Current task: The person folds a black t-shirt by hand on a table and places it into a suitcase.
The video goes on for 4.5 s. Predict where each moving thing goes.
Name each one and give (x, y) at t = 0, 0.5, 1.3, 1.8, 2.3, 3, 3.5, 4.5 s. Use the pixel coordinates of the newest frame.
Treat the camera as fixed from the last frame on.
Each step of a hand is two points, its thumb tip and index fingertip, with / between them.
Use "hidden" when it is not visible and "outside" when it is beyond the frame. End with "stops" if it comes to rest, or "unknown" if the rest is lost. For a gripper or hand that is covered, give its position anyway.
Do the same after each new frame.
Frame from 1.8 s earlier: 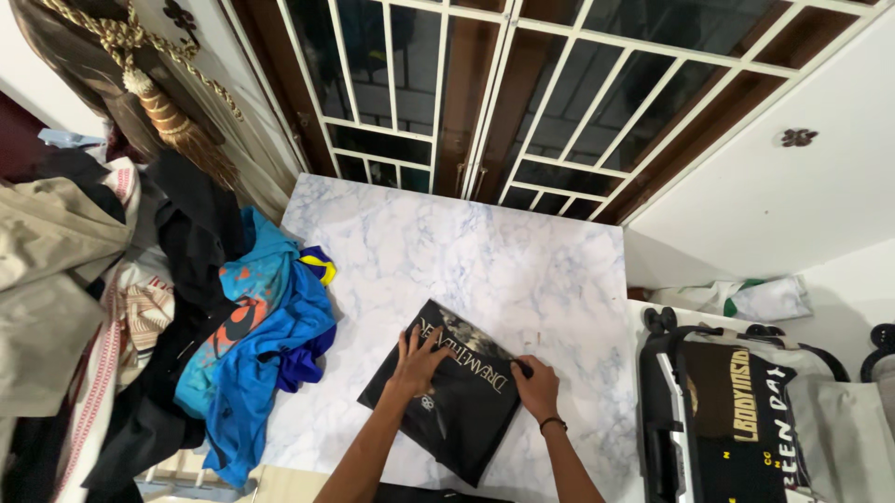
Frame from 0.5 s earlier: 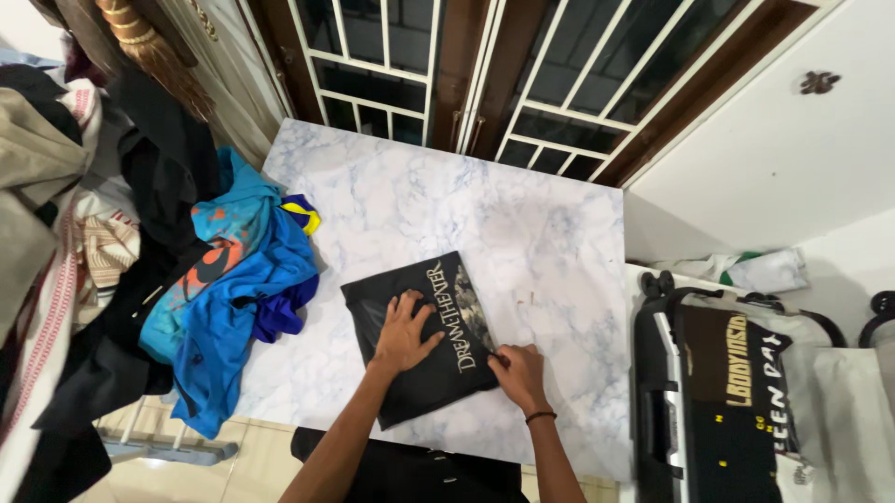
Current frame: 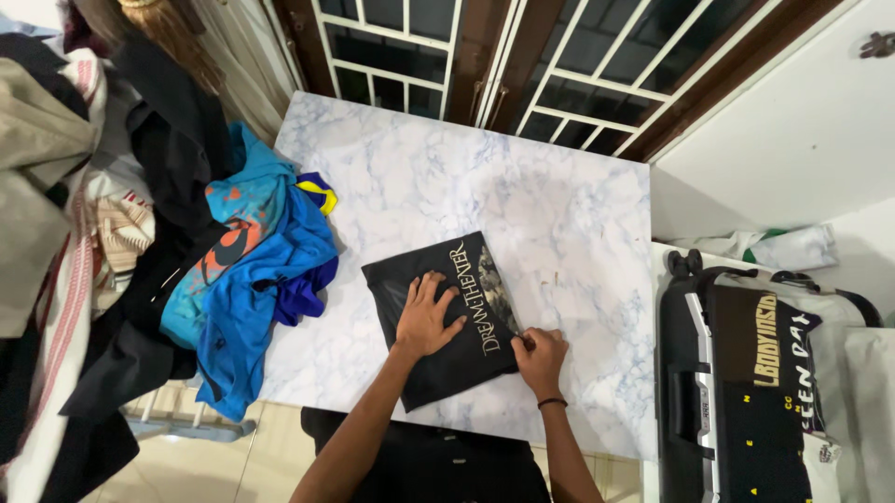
black Dream Theater t-shirt: (442, 319) (439, 320) (445, 319) (445, 326) (451, 338) (451, 339) (451, 348) (451, 351)
left hand: (464, 319)/(455, 291) (465, 320)/(456, 291) (440, 300)/(427, 280) (442, 309)/(434, 283) (425, 292)/(409, 265) (421, 292)/(409, 268) (422, 285)/(416, 269) (435, 329)/(433, 301)
right hand: (514, 339)/(523, 347) (514, 336)/(523, 345) (514, 342)/(524, 353) (511, 363)/(521, 367) (502, 314)/(510, 297) (495, 309)/(500, 295) (501, 323)/(506, 303) (474, 328)/(475, 309)

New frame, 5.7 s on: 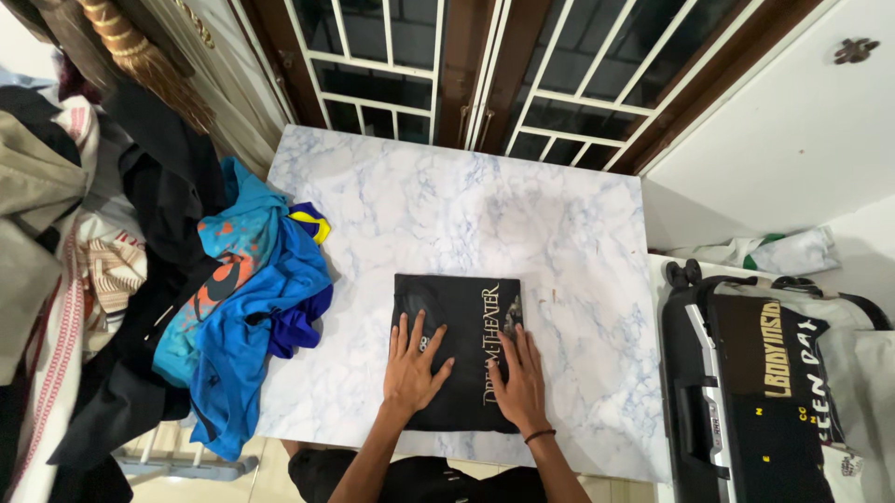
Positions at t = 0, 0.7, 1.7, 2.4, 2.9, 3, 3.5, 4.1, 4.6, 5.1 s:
black Dream Theater t-shirt: (457, 352) (457, 352) (457, 352) (457, 346) (456, 355) (457, 363) (454, 364) (452, 367) (450, 364) (448, 326)
left hand: (452, 361)/(443, 328) (455, 361)/(446, 331) (438, 376)/(433, 342) (460, 379)/(461, 352) (437, 370)/(422, 337) (434, 363)/(425, 336) (393, 324)/(383, 313) (389, 311)/(384, 302) (393, 318)/(376, 302) (436, 369)/(419, 337)
right hand: (492, 362)/(502, 332) (478, 360)/(481, 332) (484, 374)/(489, 344) (504, 369)/(507, 356) (524, 364)/(532, 333) (527, 379)/(539, 350) (515, 334)/(526, 317) (508, 303)/(512, 299) (502, 320)/(520, 292) (468, 381)/(477, 347)

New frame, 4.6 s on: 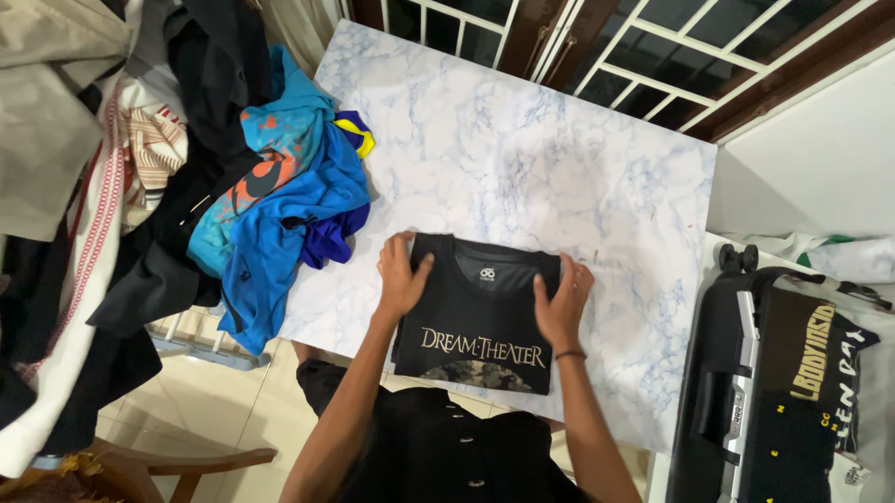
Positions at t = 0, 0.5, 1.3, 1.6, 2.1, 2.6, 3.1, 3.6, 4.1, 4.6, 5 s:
black Dream Theater t-shirt: (478, 312) (488, 271) stops
left hand: (427, 254)/(412, 234) (461, 313)/(450, 278) (461, 235)/(441, 201) (489, 262)/(488, 234) (472, 268)/(462, 236) (449, 283)/(445, 251) (483, 305)/(480, 278) (450, 299)/(453, 273) (457, 299)/(459, 270) (485, 312)/(487, 287) (449, 300)/(451, 276)
right hand: (537, 279)/(563, 254) (490, 331)/(507, 300) (514, 257)/(531, 231) (492, 268)/(499, 239) (500, 279)/(516, 254) (510, 311)/(524, 285) (483, 305)/(492, 280) (510, 313)/(514, 286) (510, 310)/(515, 286) (489, 306)/(492, 282) (520, 311)/(524, 288)

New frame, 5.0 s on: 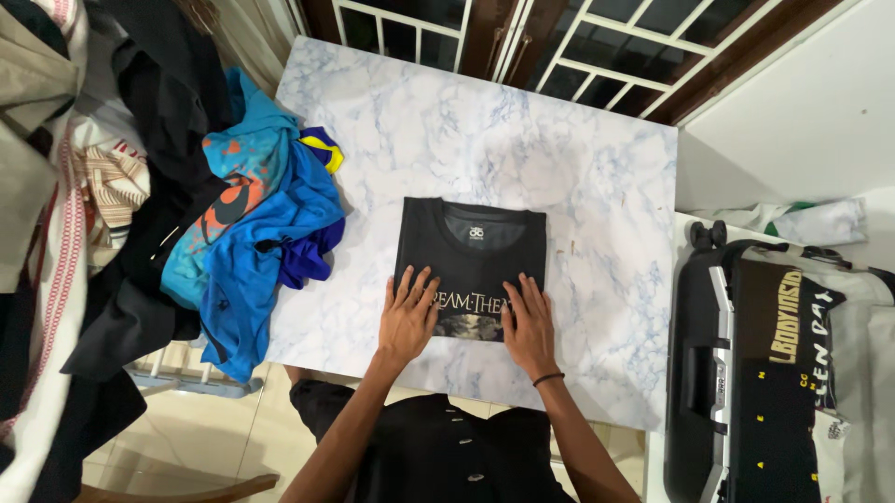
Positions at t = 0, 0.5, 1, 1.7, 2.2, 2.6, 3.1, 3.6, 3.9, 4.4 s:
left hand: (435, 305)/(434, 281) (435, 306)/(428, 273) (466, 300)/(462, 271) (444, 274)/(423, 243) stops
right hand: (506, 308)/(507, 284) (506, 310)/(520, 285) (486, 299)/(490, 274) (489, 296)/(513, 267) (498, 275)/(521, 248) (506, 252)/(529, 228) (502, 305)/(518, 278) (502, 263)/(522, 237) (476, 303)/(485, 275) (487, 289)/(500, 262)

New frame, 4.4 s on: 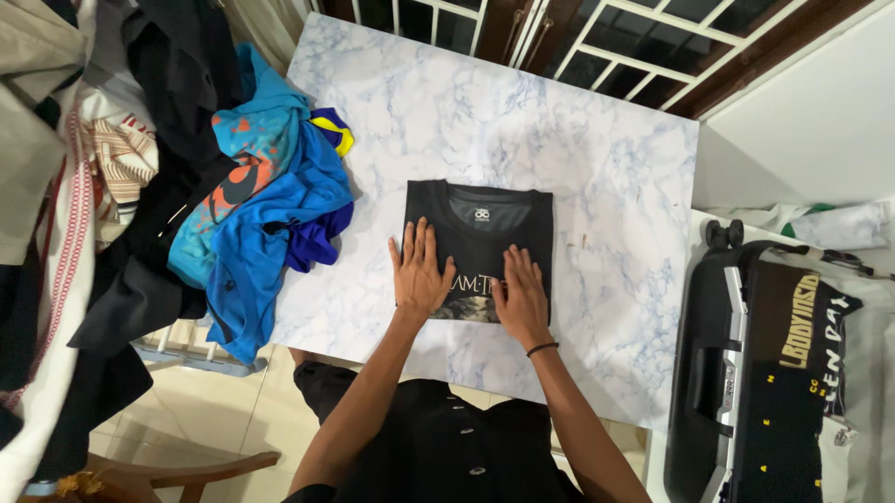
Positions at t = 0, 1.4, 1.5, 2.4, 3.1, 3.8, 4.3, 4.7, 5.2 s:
black Dream Theater t-shirt: (478, 253) (478, 253) (478, 253) (478, 253) (478, 253) (478, 253) (478, 253) (486, 252) (491, 274)
left hand: (451, 260)/(430, 227) (472, 287)/(453, 252) (469, 292)/(451, 258) (434, 256)/(423, 224) (499, 264)/(497, 236) (454, 262)/(453, 233) (450, 262)/(448, 236) (436, 274)/(429, 251) (423, 299)/(424, 286)
right hand: (495, 278)/(510, 251) (504, 268)/(519, 242) (505, 268)/(519, 242) (506, 268)/(522, 242) (502, 264)/(507, 238) (519, 285)/(531, 256) (518, 283)/(529, 255) (527, 283)/(539, 262) (527, 310)/(556, 288)

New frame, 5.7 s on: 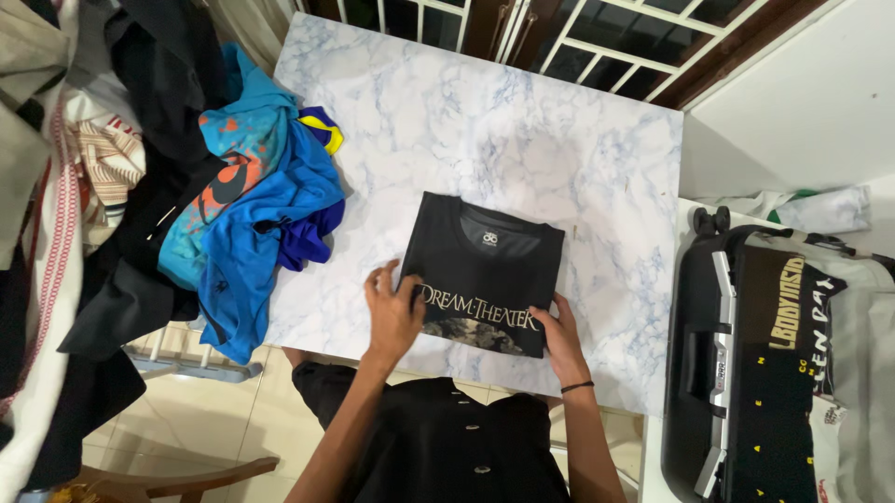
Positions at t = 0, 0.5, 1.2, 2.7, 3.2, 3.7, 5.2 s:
black Dream Theater t-shirt: (481, 275) (483, 274) (501, 278) (487, 275) stops
left hand: (415, 294)/(415, 279) (536, 292)/(522, 256) (447, 266)/(444, 248) (474, 233)/(462, 199) (444, 269)/(424, 236) (441, 307)/(422, 273) (443, 309)/(442, 284)
right hand: (536, 309)/(543, 292) (540, 293)/(532, 277) (467, 310)/(465, 274) (498, 246)/(519, 216) (524, 282)/(555, 261) (518, 320)/(543, 294) (529, 298)/(562, 274)

